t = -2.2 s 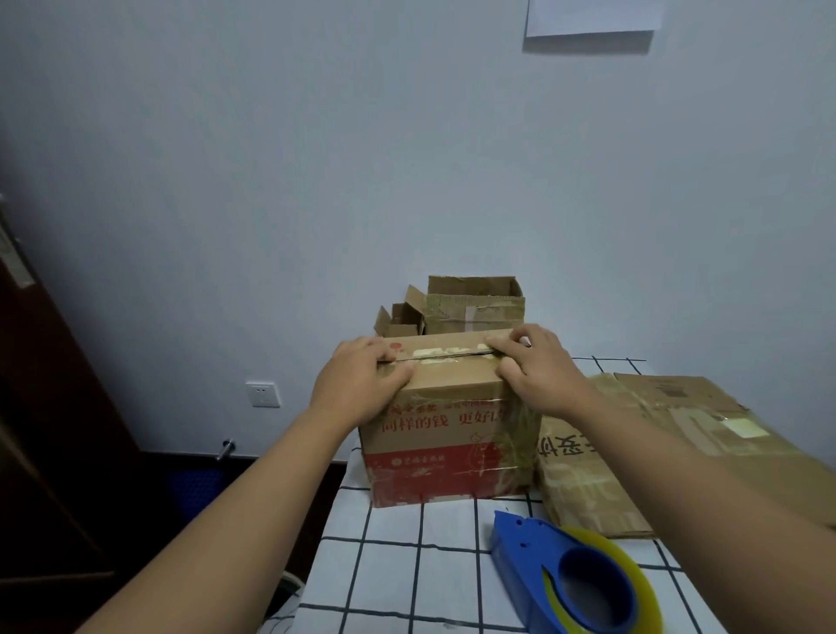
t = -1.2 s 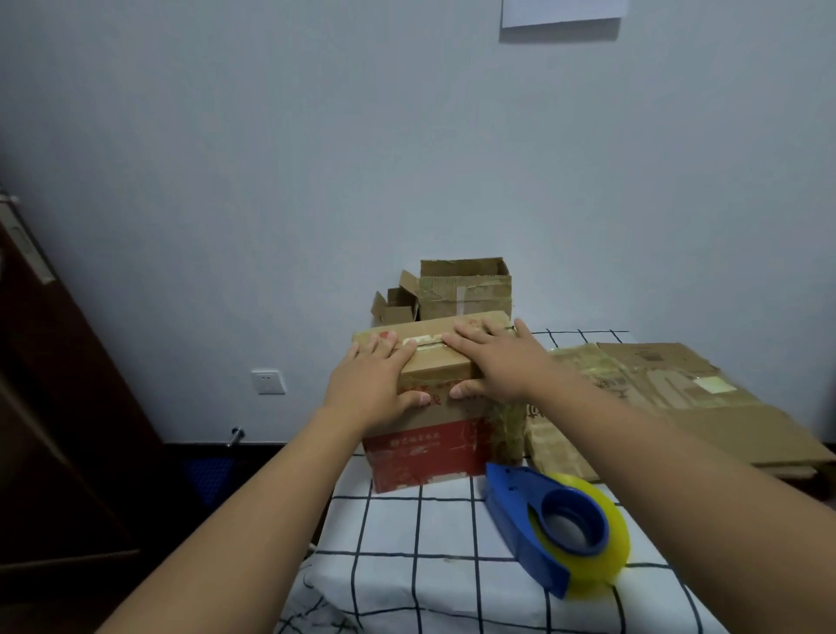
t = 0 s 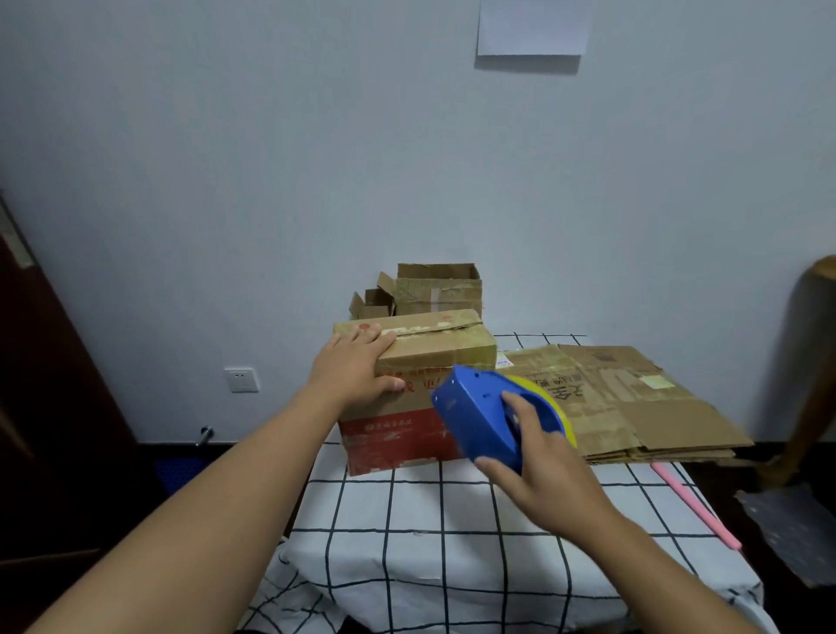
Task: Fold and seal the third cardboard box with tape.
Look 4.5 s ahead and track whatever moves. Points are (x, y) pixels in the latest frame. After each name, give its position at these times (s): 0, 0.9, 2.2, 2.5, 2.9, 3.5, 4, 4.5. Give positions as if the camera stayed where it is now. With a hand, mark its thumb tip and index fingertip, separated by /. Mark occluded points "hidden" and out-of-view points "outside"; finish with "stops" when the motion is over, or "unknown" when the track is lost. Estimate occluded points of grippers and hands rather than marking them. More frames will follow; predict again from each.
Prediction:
brown and red cardboard box: (411, 392) (426, 410) stops
blue tape dispenser with yellow tape roll: (503, 418) (456, 332) (455, 286) (456, 295) (463, 299) (453, 302) stops
left hand: (406, 377)/(394, 326) (378, 305)/(391, 296) (401, 289)/(423, 300) (416, 306)/(424, 314) (432, 310)/(426, 302) (407, 305)/(417, 312) (410, 257)/(405, 227) (415, 255)/(425, 247)
right hand: (475, 457)/(500, 389) (448, 353)/(444, 298) (475, 267)/(460, 275) (490, 268)/(489, 266) (470, 310)/(493, 265) (466, 311)/(472, 302) stops

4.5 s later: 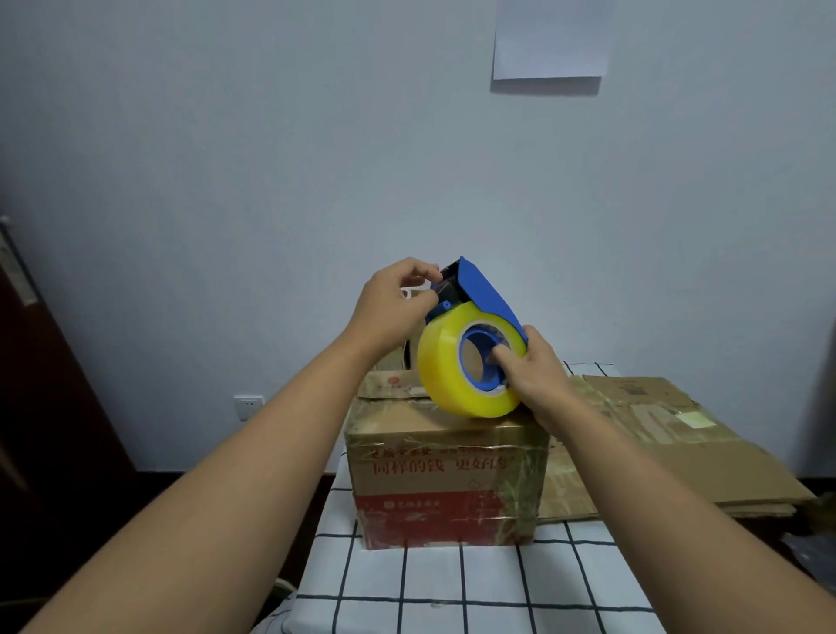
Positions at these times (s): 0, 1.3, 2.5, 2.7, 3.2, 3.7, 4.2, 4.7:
blue tape dispenser with yellow tape roll: (472, 342) (454, 339) (450, 349) (451, 347) (464, 346) (457, 350) (450, 353) (450, 352)
left hand: (431, 294)/(442, 286) (382, 350)/(386, 344) (369, 372)/(382, 364) (369, 360)/(380, 353) (350, 371)/(353, 371) (344, 390)/(347, 387) (351, 398)/(355, 410) (387, 399)/(377, 372)
right hand: (490, 350)/(494, 339) (474, 326)/(463, 281) (438, 299)/(429, 291) (440, 322)/(432, 292) (443, 319)/(432, 294) (426, 319)/(421, 298) (418, 324)/(414, 303) (415, 323)/(413, 300)

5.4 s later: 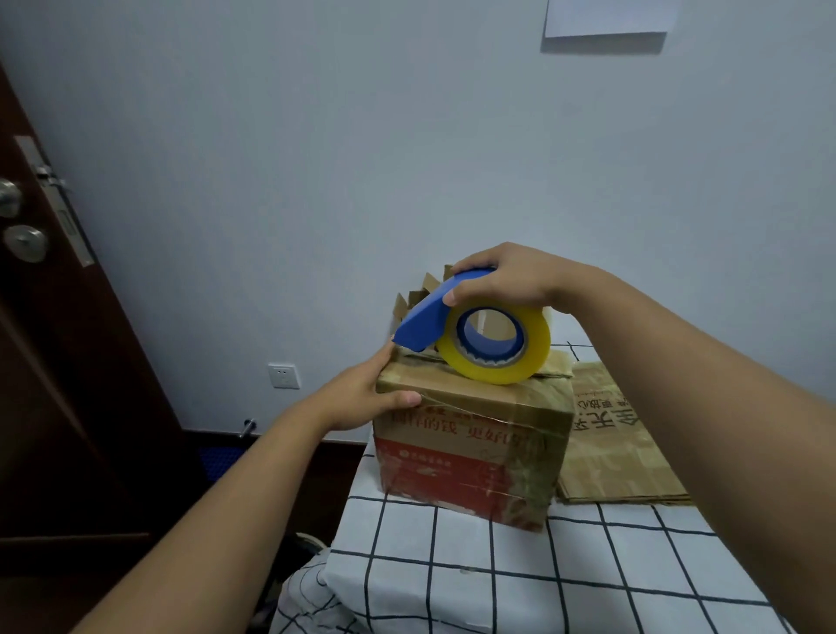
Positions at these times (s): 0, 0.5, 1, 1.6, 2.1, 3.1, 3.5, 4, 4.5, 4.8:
blue tape dispenser with yellow tape roll: (479, 325) (480, 326) (535, 333) (534, 336) (559, 334) (578, 339) (595, 345) (629, 377) (633, 412) (617, 441)
left hand: (422, 396)/(405, 338) (441, 373)/(423, 350) (439, 373)/(426, 334) (461, 374)/(445, 348) (474, 380)/(454, 339) (518, 402)/(491, 352) (527, 413)/(497, 342) (550, 417)/(514, 352) (564, 438)/(544, 383) (548, 457)/(542, 389)
right hand: (443, 289)/(448, 269) (450, 289)/(451, 271) (501, 296)/(497, 279) (493, 299)/(494, 283) (525, 297)/(519, 277) (525, 315)/(529, 297) (554, 313)/(542, 298) (601, 346)/(585, 319) (615, 374)/(604, 331) (606, 415)/(613, 360)

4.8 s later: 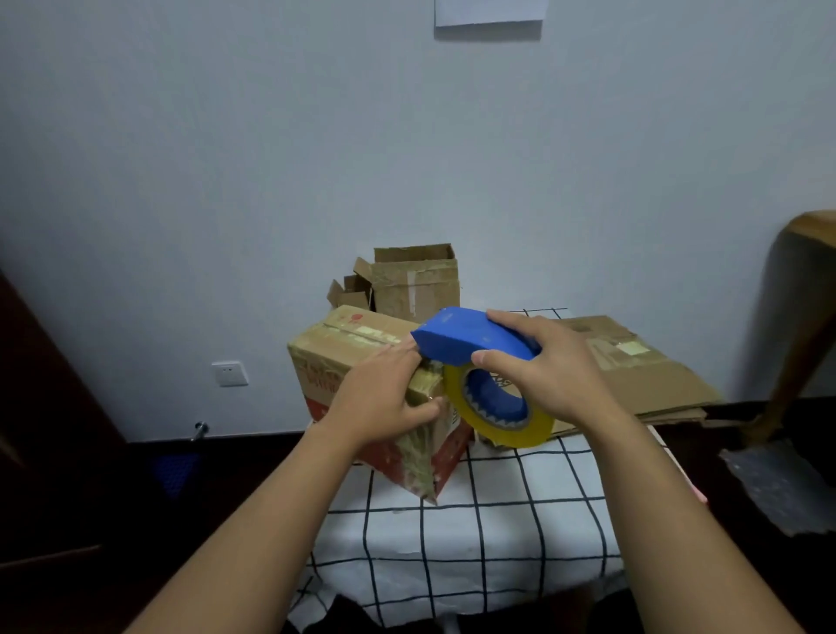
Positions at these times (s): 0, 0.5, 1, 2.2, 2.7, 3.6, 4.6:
blue tape dispenser with yellow tape roll: (490, 374) (535, 400) (517, 423) (539, 446) (545, 435) (529, 445) (508, 443)
left hand: (443, 396)/(439, 343) (448, 389)/(442, 335) (454, 390)/(457, 335) (469, 365)/(461, 338) (472, 374)/(460, 344) (447, 383)/(426, 329) (438, 369)/(419, 328)
right hand: (476, 352)/(487, 309) (520, 371)/(524, 331) (515, 421)/(526, 369) (516, 433)/(516, 382) (512, 411)/(501, 371) (511, 421)/(530, 384) (496, 425)/(520, 391)

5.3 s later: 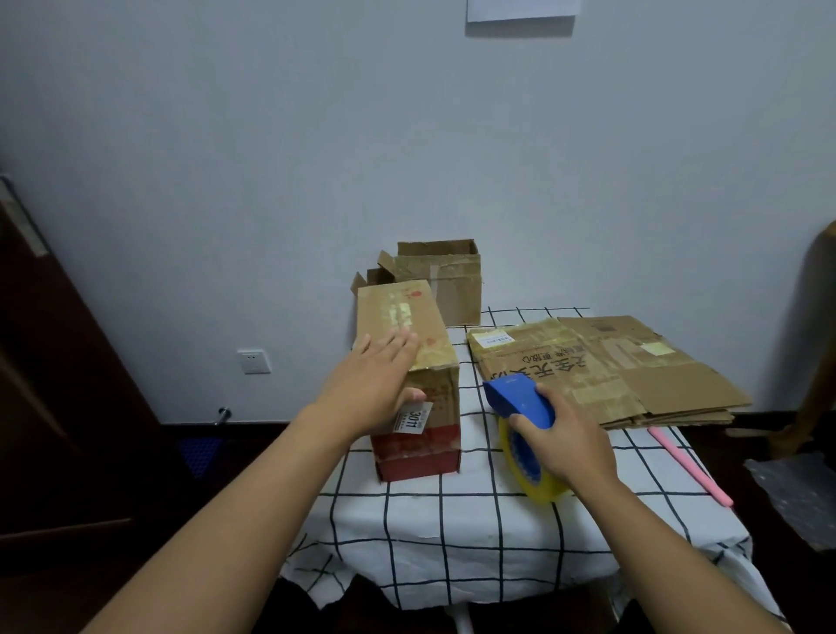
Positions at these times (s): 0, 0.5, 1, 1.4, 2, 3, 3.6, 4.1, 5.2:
blue tape dispenser with yellow tape roll: (528, 434) (529, 436) (548, 382) (511, 354) (477, 347) (533, 358) (527, 373) (521, 379) (552, 383)
left hand: (426, 386)/(416, 324) (419, 387)/(411, 329) (419, 347)/(408, 318) (412, 286)/(432, 338) (360, 320)/(360, 305) (355, 358)/(356, 366) (360, 356)/(340, 376) (349, 346)/(351, 350) (425, 394)/(423, 358)
right hand: (515, 412)/(539, 383) (515, 414)/(540, 384) (546, 367)/(545, 322) (530, 327)/(505, 274) (487, 329)/(460, 282) (522, 341)/(490, 309) (520, 359)/(489, 321) (515, 363)/(488, 325) (550, 369)/(521, 329)

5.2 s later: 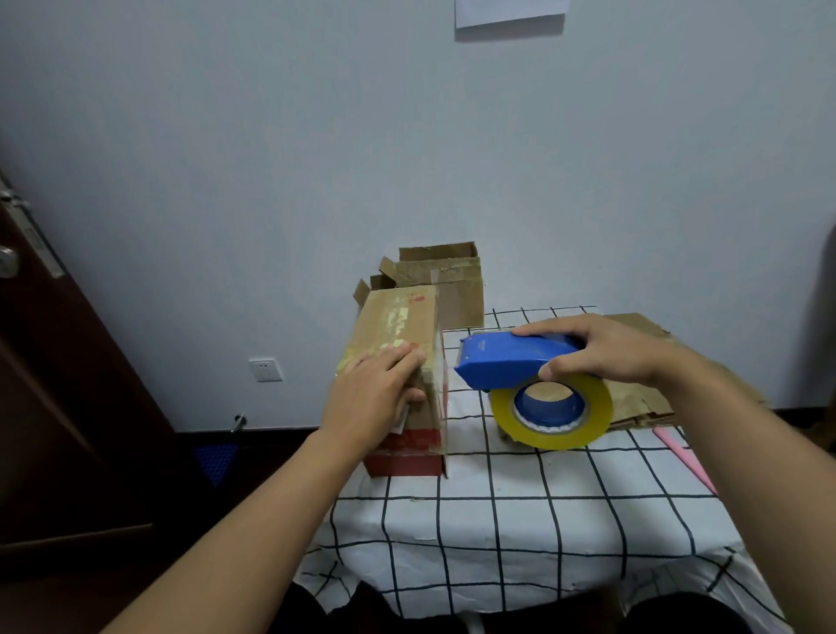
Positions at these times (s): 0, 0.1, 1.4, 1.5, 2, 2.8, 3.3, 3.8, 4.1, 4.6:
blue tape dispenser with yellow tape roll: (538, 387) (544, 389) (505, 427) stops
left hand: (417, 399)/(414, 363) (425, 394)/(426, 357) (440, 392)/(434, 340) (455, 387)/(425, 353) (455, 380)/(431, 351) (377, 416)/(362, 371) (345, 368)/(353, 342) (360, 381)/(367, 354) (362, 378)/(366, 357) (363, 363)/(370, 361)
right hand: (535, 373)/(506, 333) (542, 381)/(509, 338) (495, 415)/(520, 380) (493, 418)/(520, 384) (497, 425)/(526, 391) stops

